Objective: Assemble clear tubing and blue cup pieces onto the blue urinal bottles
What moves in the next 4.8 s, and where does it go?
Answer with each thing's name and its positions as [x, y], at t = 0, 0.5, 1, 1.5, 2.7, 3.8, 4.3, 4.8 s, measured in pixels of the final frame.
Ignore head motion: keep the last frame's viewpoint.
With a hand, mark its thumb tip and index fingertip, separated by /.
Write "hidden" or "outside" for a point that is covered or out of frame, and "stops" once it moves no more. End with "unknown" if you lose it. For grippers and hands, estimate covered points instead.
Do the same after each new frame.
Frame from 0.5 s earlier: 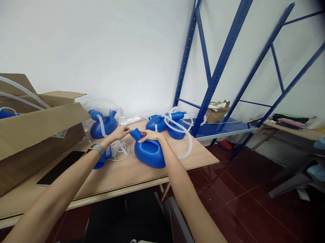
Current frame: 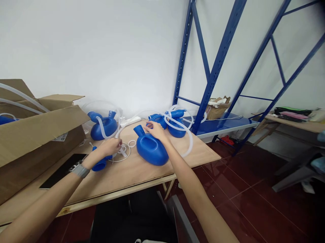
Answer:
blue cup piece with handle: [100, 163] [100, 163] [100, 163] [100, 163] [92, 160] hidden [130, 152] [119, 139]
small white ring: [123, 148] [123, 148] [123, 148] [123, 148] hidden [120, 134] [125, 140] [107, 133]
left hand: [120, 143]/[122, 142] [117, 147]/[120, 146] [109, 149]/[119, 147] [123, 151]/[125, 148] [89, 162]/[86, 158] [125, 136]/[126, 131] [131, 149]/[131, 137] [117, 133]/[107, 125]
right hand: [145, 127]/[146, 123] [157, 140]/[158, 134] [159, 133]/[160, 134] [157, 127]/[159, 121] [102, 158]/[88, 154] unknown

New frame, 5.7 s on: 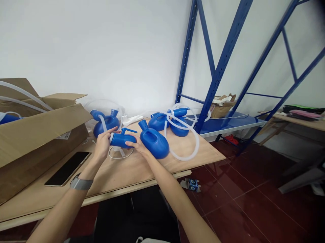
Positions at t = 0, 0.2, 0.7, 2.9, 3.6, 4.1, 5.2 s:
blue cup piece with handle: [123, 140] [124, 140] [125, 145] [104, 144] [101, 153] [104, 153] [124, 153]
small white ring: [112, 138] [112, 137] hidden [90, 145] [96, 141] [99, 142] hidden
translucent white cap: [122, 152] [122, 152] [122, 152] [122, 152] [121, 147] hidden [124, 143]
left hand: [113, 134]/[119, 128] [111, 128]/[121, 128] [119, 141]/[122, 129] [98, 141]/[87, 141] [100, 140]/[96, 139] [104, 141]/[101, 141] [130, 144]/[124, 132]
right hand: [125, 141]/[124, 135] [124, 139]/[124, 135] [124, 145]/[120, 138] [122, 149]/[122, 140] [125, 143]/[125, 135] [121, 150]/[119, 144] [129, 138]/[123, 138]

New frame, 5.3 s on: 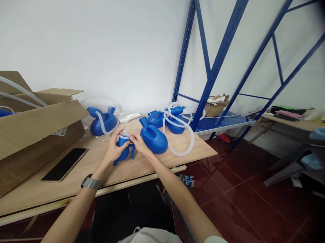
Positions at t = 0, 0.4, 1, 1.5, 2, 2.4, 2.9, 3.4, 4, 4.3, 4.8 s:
translucent white cap: [124, 137] [125, 136] [116, 136] [114, 137] stops
left hand: [129, 141]/[124, 130] [131, 140]/[124, 126] [124, 136]/[116, 134] [120, 137]/[115, 136] [120, 138]/[116, 137] stops
right hand: [128, 135]/[123, 135] [128, 136]/[123, 131] [127, 135]/[126, 130] [128, 138]/[125, 135] [124, 145]/[123, 137] [125, 143]/[125, 135] [126, 143]/[123, 141] [124, 145]/[126, 137] [128, 139]/[128, 136] stops

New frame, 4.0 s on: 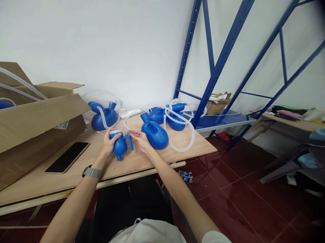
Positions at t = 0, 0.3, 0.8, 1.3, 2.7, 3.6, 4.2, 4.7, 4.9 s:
blue cup piece with handle: [120, 145] [121, 146] [121, 147] [121, 147] hidden [109, 140] stops
translucent white cap: [116, 132] [118, 133] [118, 133] [118, 133] hidden [95, 141] stops
right hand: [130, 134]/[129, 131] [130, 133]/[131, 132] [129, 133]/[130, 133] [128, 133]/[130, 135] [130, 136]/[128, 129] [140, 134]/[134, 129] [155, 127]/[155, 124] [142, 135]/[141, 133] [130, 144]/[124, 139]

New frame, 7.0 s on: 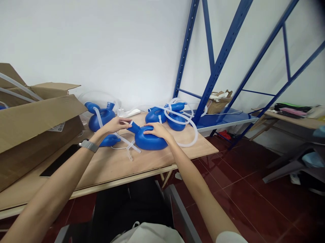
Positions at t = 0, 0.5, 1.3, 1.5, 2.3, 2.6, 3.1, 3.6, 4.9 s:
blue urinal bottle: [151, 138] [146, 138] [137, 143] [138, 141] [150, 138] [151, 138] stops
long clear tubing: [196, 130] [196, 130] [196, 130] [196, 130] [194, 127] [195, 124] [197, 122] [195, 120] [195, 119]
left hand: [133, 126]/[133, 120] [130, 135]/[130, 126] [125, 113]/[135, 123] [115, 116]/[120, 122] [117, 123]/[117, 119] [131, 124]/[127, 124] [138, 120]/[136, 125] [143, 123]/[138, 126] [140, 127]/[136, 130]
right hand: [143, 132]/[143, 126] [143, 134]/[140, 128] [138, 139]/[134, 131] [138, 137]/[136, 130] [147, 133]/[146, 126] [146, 134]/[146, 127] [145, 135]/[144, 127] [143, 128]/[143, 124] [141, 130]/[144, 131]

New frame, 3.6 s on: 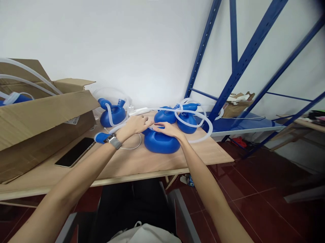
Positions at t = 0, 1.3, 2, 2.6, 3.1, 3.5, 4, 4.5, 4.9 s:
blue cup piece with handle: [103, 138] [103, 138] [111, 142] [106, 147] [129, 143] [144, 139] [119, 136] [114, 138] [114, 141]
long clear tubing: [209, 124] [209, 123] [210, 124] [210, 124] [209, 129] [207, 124] [200, 126] [196, 128] [196, 128]
translucent white cap: [96, 137] [96, 137] hidden hidden [113, 144] [110, 142] [107, 140] [101, 142] [100, 144]
left hand: [153, 122]/[147, 125] [149, 127]/[145, 129] [118, 140]/[119, 135] [105, 152]/[107, 139] [128, 148]/[126, 136] [144, 143]/[142, 132] [121, 141]/[116, 132] [116, 144]/[111, 133] [116, 146]/[111, 134]
right hand: [152, 128]/[153, 124] [150, 130]/[153, 130] [150, 128]/[153, 126] [153, 125]/[156, 121] [179, 140]/[174, 134] [193, 125]/[190, 119] [169, 145]/[165, 142] [165, 146]/[161, 143] [165, 147]/[161, 144]

